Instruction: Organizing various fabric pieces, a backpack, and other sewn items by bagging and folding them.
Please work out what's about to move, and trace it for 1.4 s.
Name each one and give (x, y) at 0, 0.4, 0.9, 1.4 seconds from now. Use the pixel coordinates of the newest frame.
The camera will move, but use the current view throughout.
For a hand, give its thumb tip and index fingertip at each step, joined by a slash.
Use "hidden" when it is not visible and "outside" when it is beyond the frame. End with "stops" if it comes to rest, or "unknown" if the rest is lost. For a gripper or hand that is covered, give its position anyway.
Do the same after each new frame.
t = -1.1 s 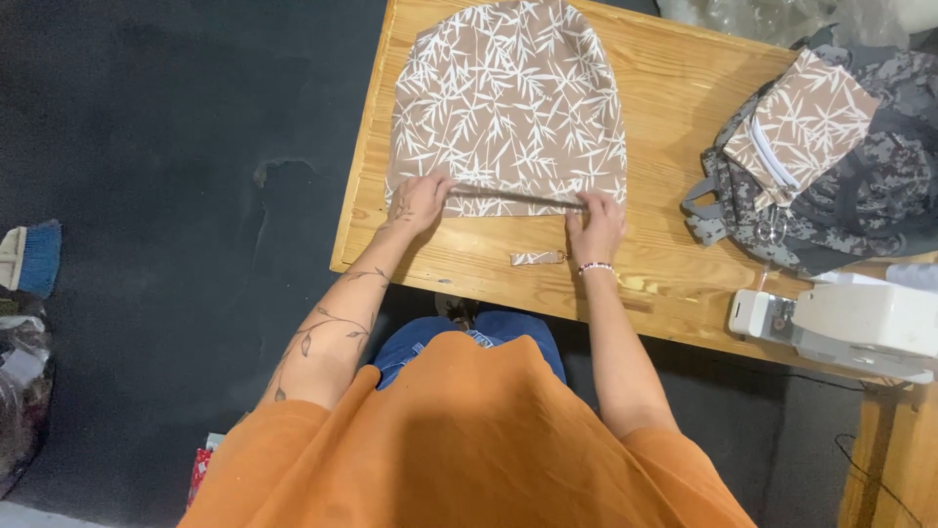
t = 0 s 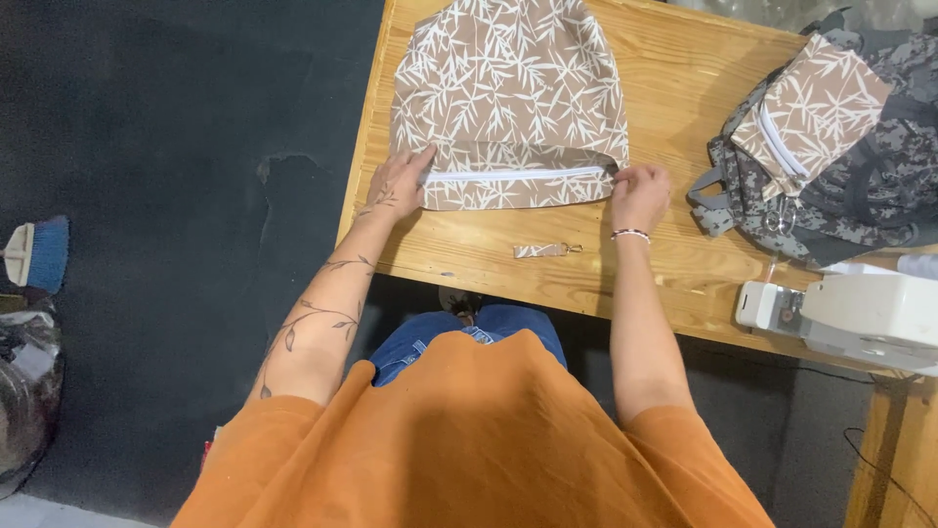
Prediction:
large tan leaf-print fabric bag: (509, 109) (506, 128) (507, 111) (517, 111)
left hand: (421, 189)/(435, 149) (487, 229)/(495, 214) (603, 167)/(617, 166) (606, 165)/(618, 162)
right hand: (622, 180)/(620, 179) (610, 178)/(623, 173) (621, 165)/(618, 166) (469, 246)/(469, 242)

